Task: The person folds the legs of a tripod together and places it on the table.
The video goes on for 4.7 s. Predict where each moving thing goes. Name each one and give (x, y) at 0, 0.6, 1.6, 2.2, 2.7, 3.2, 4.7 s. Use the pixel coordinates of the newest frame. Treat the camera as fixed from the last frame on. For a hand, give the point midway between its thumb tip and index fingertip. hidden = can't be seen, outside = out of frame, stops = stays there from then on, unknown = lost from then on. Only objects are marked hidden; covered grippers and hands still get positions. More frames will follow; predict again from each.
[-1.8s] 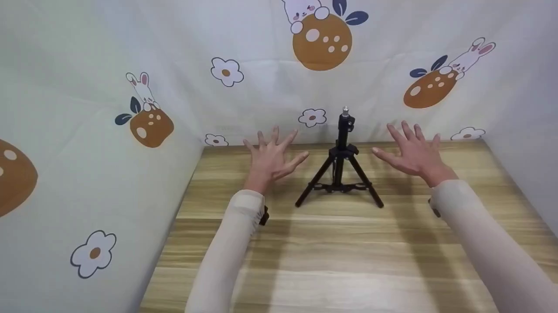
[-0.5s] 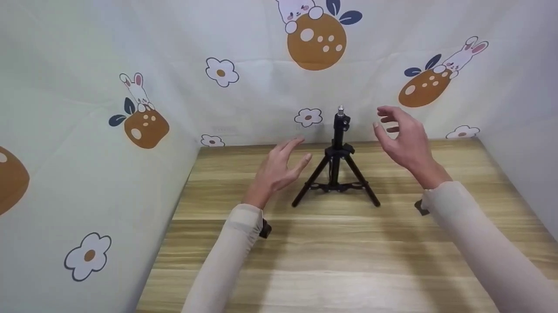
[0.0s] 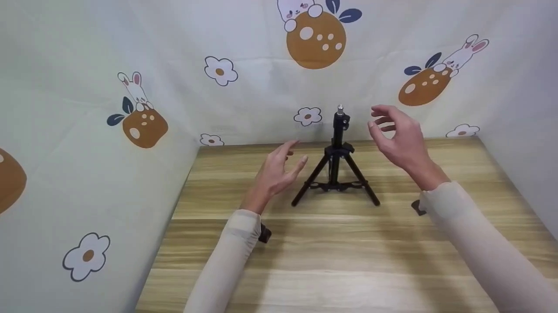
left hand: (300, 151) (303, 162) (310, 177) (310, 181) (310, 180) (311, 179) (312, 176)
right hand: (367, 118) (360, 119) (344, 123) stops

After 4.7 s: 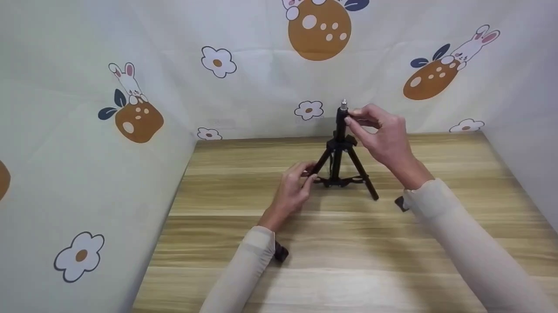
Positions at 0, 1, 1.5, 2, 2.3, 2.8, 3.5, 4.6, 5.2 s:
left hand: (313, 172) (315, 169) (317, 168) (318, 167) (319, 166) (320, 166) (321, 165) stops

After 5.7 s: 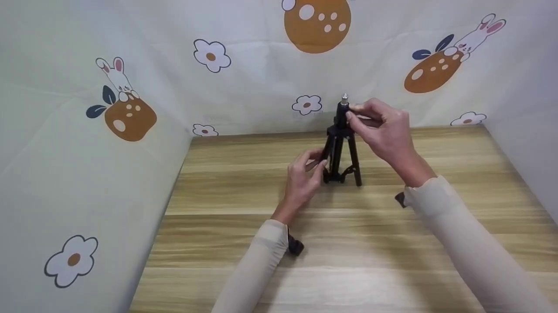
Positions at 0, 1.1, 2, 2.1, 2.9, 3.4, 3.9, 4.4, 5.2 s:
right hand: (347, 116) (346, 116) (346, 116) (345, 116) (346, 116) (346, 115) (346, 115) (351, 128) (346, 153)

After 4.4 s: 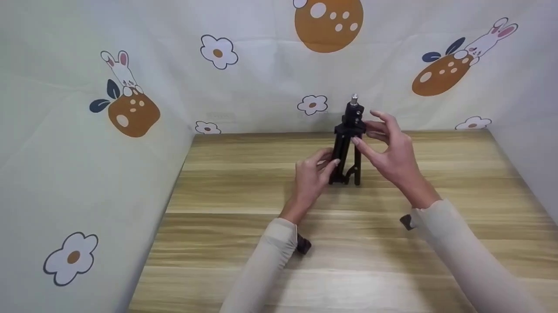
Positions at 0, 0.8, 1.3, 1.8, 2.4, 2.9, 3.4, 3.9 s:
right hand: (358, 129) (352, 155) (351, 155) (349, 154) (348, 154) (348, 156) (343, 165) (342, 167)

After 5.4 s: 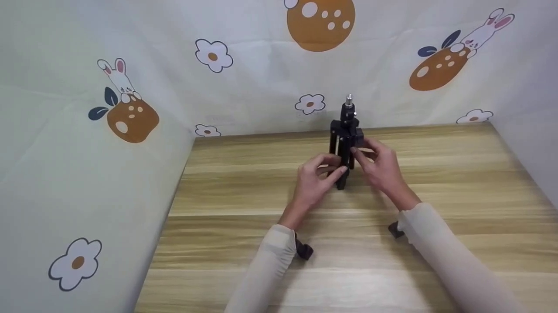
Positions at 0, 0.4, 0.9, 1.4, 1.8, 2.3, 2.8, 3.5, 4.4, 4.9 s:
left hand: (339, 166) (340, 167) (339, 167) (339, 167) (338, 167) (338, 169) (322, 141) (346, 114) (343, 112) (321, 108)
right hand: (348, 148) (349, 150) (349, 151) (350, 152) (347, 154) (349, 157) (349, 167) (343, 175) (344, 176) (351, 175)

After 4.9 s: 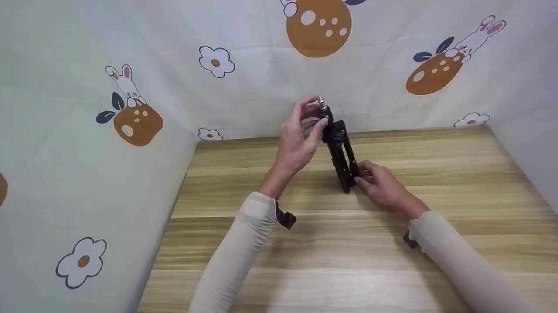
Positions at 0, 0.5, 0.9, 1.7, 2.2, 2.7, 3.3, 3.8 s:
black tripod: (337, 147) (330, 151) (327, 156) (331, 166) (332, 169) (331, 173) (330, 177) (331, 179)
left hand: (320, 112) (292, 118) (281, 130) (281, 157) (279, 170) (278, 176) (279, 181) (280, 183)
right hand: (350, 177) (358, 174) (362, 172) (373, 170) (371, 169) (368, 171) stops

